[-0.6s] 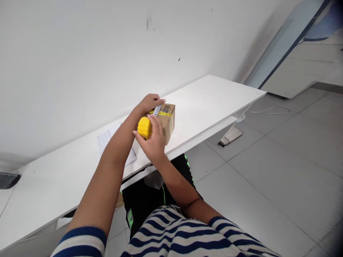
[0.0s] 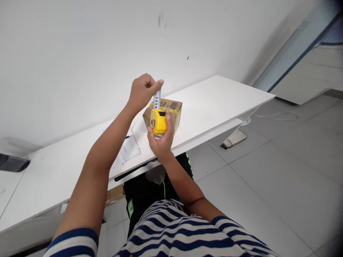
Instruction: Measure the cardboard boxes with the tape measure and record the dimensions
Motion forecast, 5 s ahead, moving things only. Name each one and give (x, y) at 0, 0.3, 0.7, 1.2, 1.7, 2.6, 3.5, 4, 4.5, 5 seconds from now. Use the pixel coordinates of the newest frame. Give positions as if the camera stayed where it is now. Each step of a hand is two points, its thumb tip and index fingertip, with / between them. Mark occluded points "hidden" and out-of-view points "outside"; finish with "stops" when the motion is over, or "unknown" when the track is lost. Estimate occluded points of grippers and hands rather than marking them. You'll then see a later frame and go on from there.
yellow tape measure: (159, 121) (149, 136) (182, 135) (192, 122) (170, 134) (187, 104) (183, 108) stops
cardboard box with yellow tape: (167, 116) (167, 116) (159, 116) (157, 126) stops
left hand: (162, 84)/(152, 94) (146, 104)/(143, 119) (161, 124)/(155, 106) (147, 135)/(139, 126) (143, 139)/(147, 138) (141, 126)/(137, 134) (144, 123)/(140, 133) stops
right hand: (149, 128)/(166, 116) (141, 145)/(163, 135) (170, 142)/(205, 136) (189, 127)/(216, 112) (167, 147)/(169, 124) (190, 106)/(188, 93) (187, 112)/(184, 101) (187, 112)/(184, 101) (187, 109)/(184, 100) (187, 112)/(189, 93)

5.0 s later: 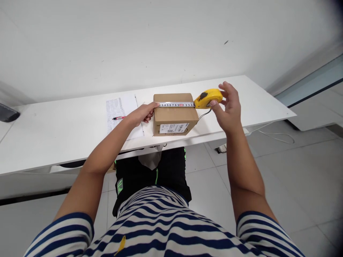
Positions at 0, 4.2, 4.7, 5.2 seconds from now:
yellow tape measure: (208, 99) (200, 114) hidden hidden
red and black pen: (120, 118) (141, 126) stops
right hand: (210, 105)/(220, 83) (131, 126)/(139, 131) stops

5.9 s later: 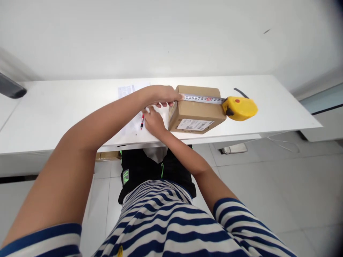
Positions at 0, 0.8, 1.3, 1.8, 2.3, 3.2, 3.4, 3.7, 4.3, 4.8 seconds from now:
yellow tape measure: (240, 109) (235, 102) (223, 142) (175, 159) (212, 137) (243, 94) (242, 95) (242, 95) (243, 95) (249, 96)
red and black pen: (143, 121) (137, 114) stops
left hand: (183, 102)/(173, 105) (180, 100)/(171, 103) (163, 113)/(150, 121) (168, 152)/(159, 161) (169, 128)/(157, 135) (183, 97)/(171, 104) (181, 95)/(171, 104) stops
right hand: (148, 119)/(140, 111) (237, 109)/(236, 95) (210, 145)/(224, 131) (172, 165)/(176, 153) (207, 148)/(224, 129) (238, 102)/(250, 85) (237, 103)/(250, 87) (237, 103)/(251, 88) (238, 104)/(254, 88) (244, 106)/(258, 90)

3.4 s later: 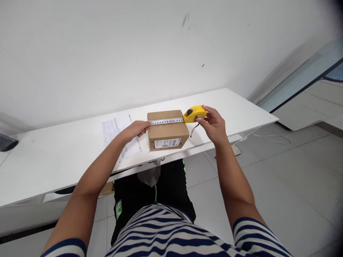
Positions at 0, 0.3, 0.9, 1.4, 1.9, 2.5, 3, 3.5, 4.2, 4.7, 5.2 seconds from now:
yellow tape measure: (195, 114) (196, 114) (195, 115) (200, 115) (198, 115) (197, 115) (196, 116) (192, 138) (173, 140) (173, 139) (177, 150)
left hand: (152, 122)/(145, 130) (151, 123)/(144, 130) (151, 123)/(145, 131) (151, 123)/(145, 131) (151, 123)/(145, 130) (152, 123)/(146, 130) (151, 123)/(144, 131) (147, 104)/(146, 109) (169, 109)/(166, 115) (168, 105)/(166, 109) (173, 128)/(168, 132)
right hand: (197, 120)/(201, 107) (197, 120)/(202, 107) (197, 121)/(202, 107) (201, 121)/(208, 108) (199, 122)/(205, 109) (198, 123)/(203, 109) (198, 123)/(204, 109) (186, 147)/(198, 136) (166, 141)/(174, 134) (166, 142)/(179, 134) (170, 152)/(183, 147)

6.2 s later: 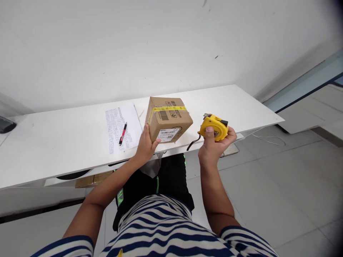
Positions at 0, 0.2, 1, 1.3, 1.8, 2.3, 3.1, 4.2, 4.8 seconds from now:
yellow tape measure: (214, 128) (215, 123) (201, 138) (222, 102) (206, 101) (207, 102) (200, 111) hidden (124, 120)
red and black pen: (123, 134) (123, 134) (123, 134) (123, 134) hidden hidden hidden (119, 138) (138, 137)
left hand: (161, 138)/(149, 123) (165, 139)/(156, 126) (177, 138)/(165, 144) (148, 107)/(144, 114) (159, 109)/(152, 118) (159, 110)/(152, 118) (146, 119)/(142, 128) unknown
right hand: (208, 128)/(224, 127) (207, 125)/(227, 119) (193, 148)/(203, 125) (213, 113)/(228, 93) (201, 109)/(209, 91) (203, 110)/(211, 91) (194, 125)/(212, 99) (131, 130)/(128, 130) (128, 136)/(136, 144)

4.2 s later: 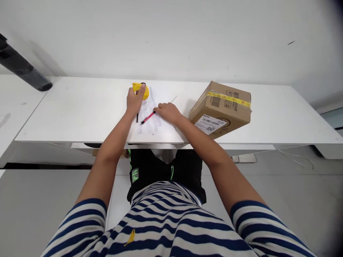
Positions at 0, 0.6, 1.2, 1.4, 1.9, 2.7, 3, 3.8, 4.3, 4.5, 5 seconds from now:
yellow tape measure: hidden (154, 98) (155, 98) (155, 98) (154, 98) (155, 98) (155, 98) (153, 98) (139, 77) (215, 131) (286, 133)
red and black pen: (148, 117) (177, 120) (175, 122) (175, 122) (175, 122) (177, 122) (178, 122) (168, 124) (155, 115) stops
right hand: (160, 111)/(155, 111) (161, 117)/(165, 126) (160, 121)/(166, 129) (160, 121)/(166, 129) (160, 120)/(168, 129) (162, 120)/(170, 129) (162, 120)/(171, 129) (163, 117)/(160, 115) (158, 124)/(165, 99) (176, 142)/(211, 108) (266, 147)/(286, 121)

